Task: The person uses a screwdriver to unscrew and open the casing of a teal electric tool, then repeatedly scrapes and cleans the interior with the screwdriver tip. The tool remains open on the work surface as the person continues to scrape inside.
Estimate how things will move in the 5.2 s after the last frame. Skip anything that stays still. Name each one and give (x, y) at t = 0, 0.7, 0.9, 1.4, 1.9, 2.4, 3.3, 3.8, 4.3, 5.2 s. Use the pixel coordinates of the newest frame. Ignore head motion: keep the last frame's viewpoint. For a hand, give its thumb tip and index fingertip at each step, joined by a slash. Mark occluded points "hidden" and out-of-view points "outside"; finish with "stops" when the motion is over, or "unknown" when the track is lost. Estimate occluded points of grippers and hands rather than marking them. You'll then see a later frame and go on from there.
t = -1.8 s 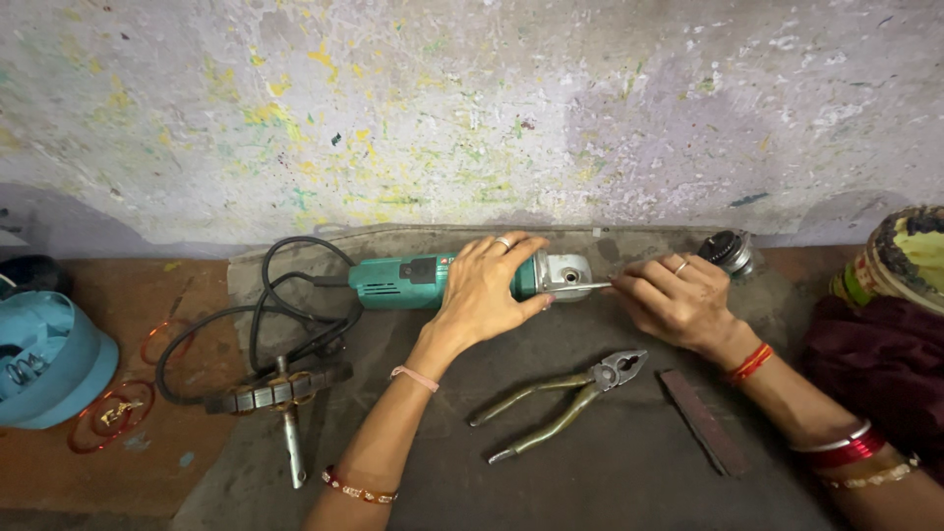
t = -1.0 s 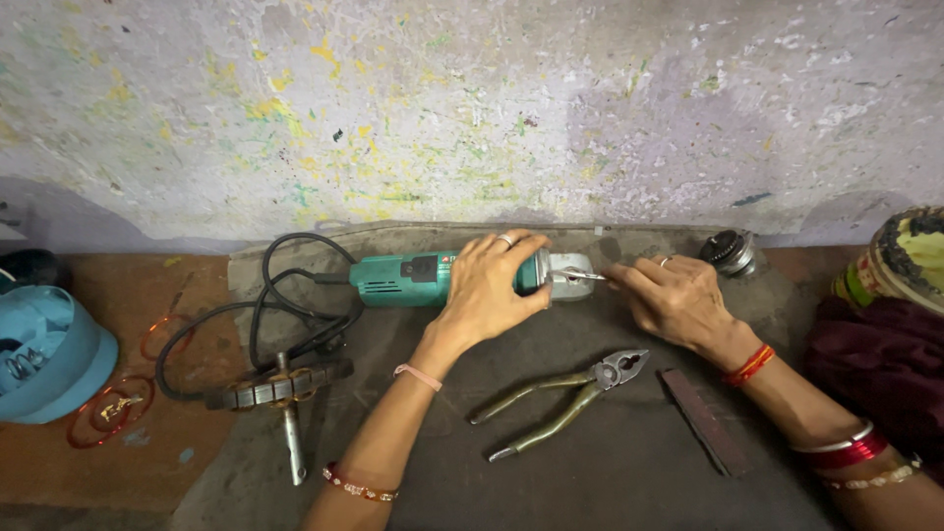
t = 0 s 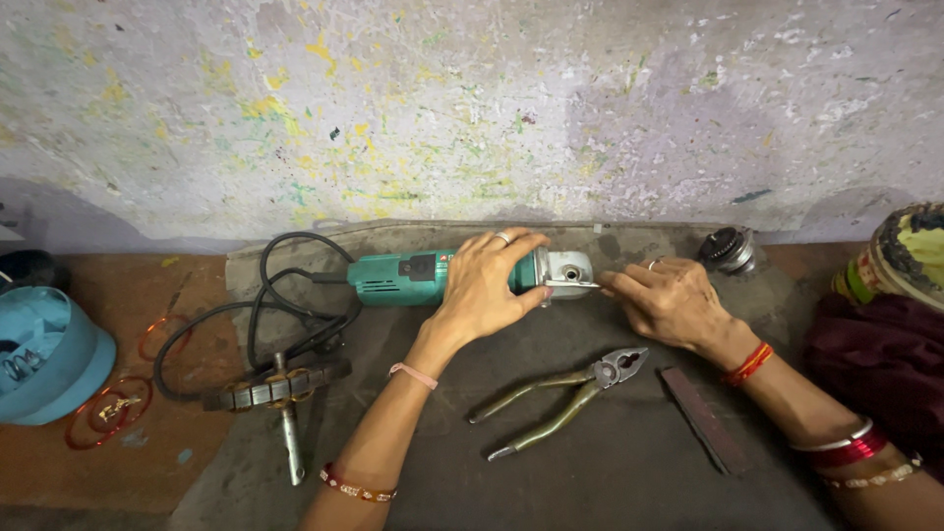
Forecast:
left hand: (546, 293)/(542, 242) (547, 293)/(543, 241) (546, 293)/(542, 241) (547, 292)/(541, 241) (547, 294)/(544, 239) (553, 309)/(541, 230) (552, 318)/(542, 225) (555, 311)/(540, 226) (553, 311)/(544, 231) (548, 314)/(534, 219)
right hand: (619, 295)/(603, 275) (625, 295)/(606, 274) (622, 295)/(605, 275) (632, 289)/(603, 269) (606, 294)/(599, 282) (613, 289)/(586, 272) (586, 291)/(588, 279) (596, 283)/(580, 271) (578, 289)/(579, 282) (574, 292)/(575, 275)

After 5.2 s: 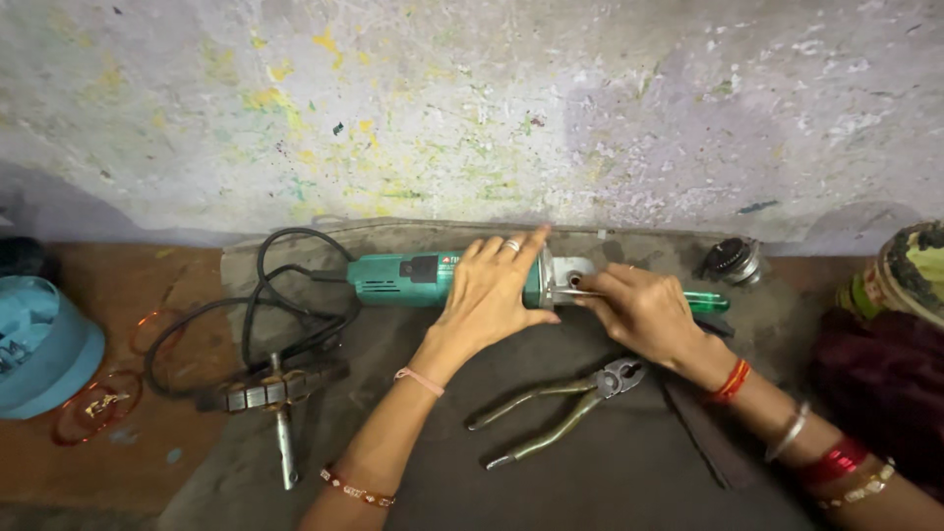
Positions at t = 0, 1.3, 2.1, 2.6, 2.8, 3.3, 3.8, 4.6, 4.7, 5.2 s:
green-handled screwdriver: (642, 296) (640, 302) (647, 272) (648, 277) (648, 283) (639, 276) (636, 275) (639, 283) stops
left hand: (553, 322)/(543, 226) (556, 320)/(532, 234) (556, 315)/(544, 230) (557, 318)/(542, 232) (570, 307)/(556, 238) (552, 260)/(540, 261) (557, 302)/(544, 235) stops
right hand: (580, 300)/(583, 283) (572, 290)/(590, 300) (586, 281)/(590, 261) (596, 285)/(589, 269) (595, 292)/(592, 275) (607, 278)/(609, 248) (635, 289)/(627, 255) (637, 294)/(636, 272) stops

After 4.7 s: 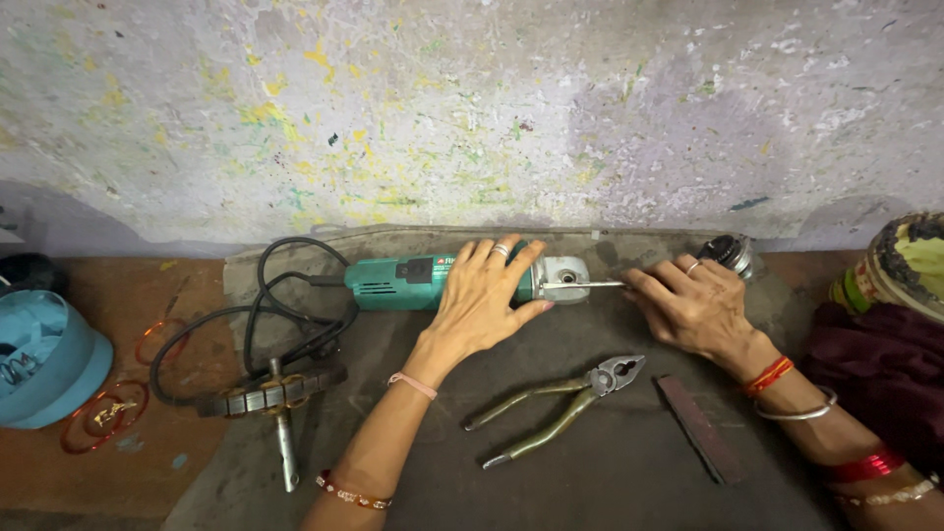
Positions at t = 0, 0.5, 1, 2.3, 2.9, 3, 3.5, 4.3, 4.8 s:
left hand: (548, 306)/(538, 242) (548, 306)/(539, 241) (548, 306)/(538, 242) (545, 322)/(526, 232) (507, 315)/(498, 253) (500, 317)/(498, 254) (498, 318)/(502, 255) (521, 325)/(498, 255) (523, 323)/(506, 254)

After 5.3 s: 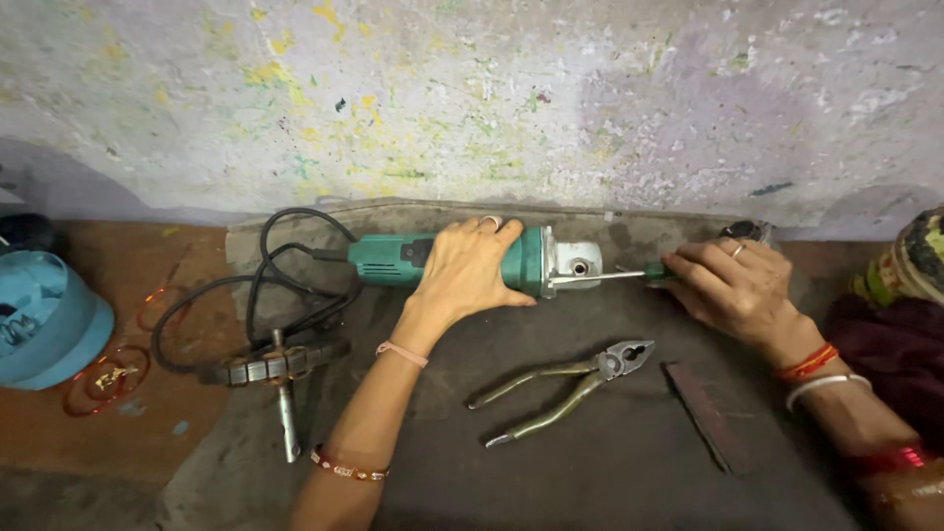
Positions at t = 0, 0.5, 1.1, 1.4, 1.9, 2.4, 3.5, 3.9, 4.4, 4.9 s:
teal angle grinder: (474, 261) (472, 259) (473, 260) (472, 262) (472, 261) (471, 262) (475, 242) (474, 254) (474, 260) (472, 237)
green-handled screwdriver: (645, 273) (644, 278) (644, 276) (645, 275) (641, 283) (634, 297) (660, 251) (652, 251) (643, 261) (651, 247)
left hand: (528, 305)/(510, 235) (528, 304)/(510, 234) (528, 304)/(510, 236) (529, 304)/(509, 237) (528, 305)/(510, 235) (527, 305)/(511, 229) (515, 252)/(492, 208) (508, 295)/(510, 215) (498, 295)/(491, 221) (495, 253)/(483, 190)
right hand: (667, 273)/(671, 257) (658, 289)/(663, 263) (659, 284)/(661, 262) (659, 280)/(656, 255) (644, 298)/(654, 274) (638, 299)/(645, 316) (662, 260)/(667, 270) (651, 261)/(660, 265) (646, 277)/(663, 259) (648, 262)/(662, 242)

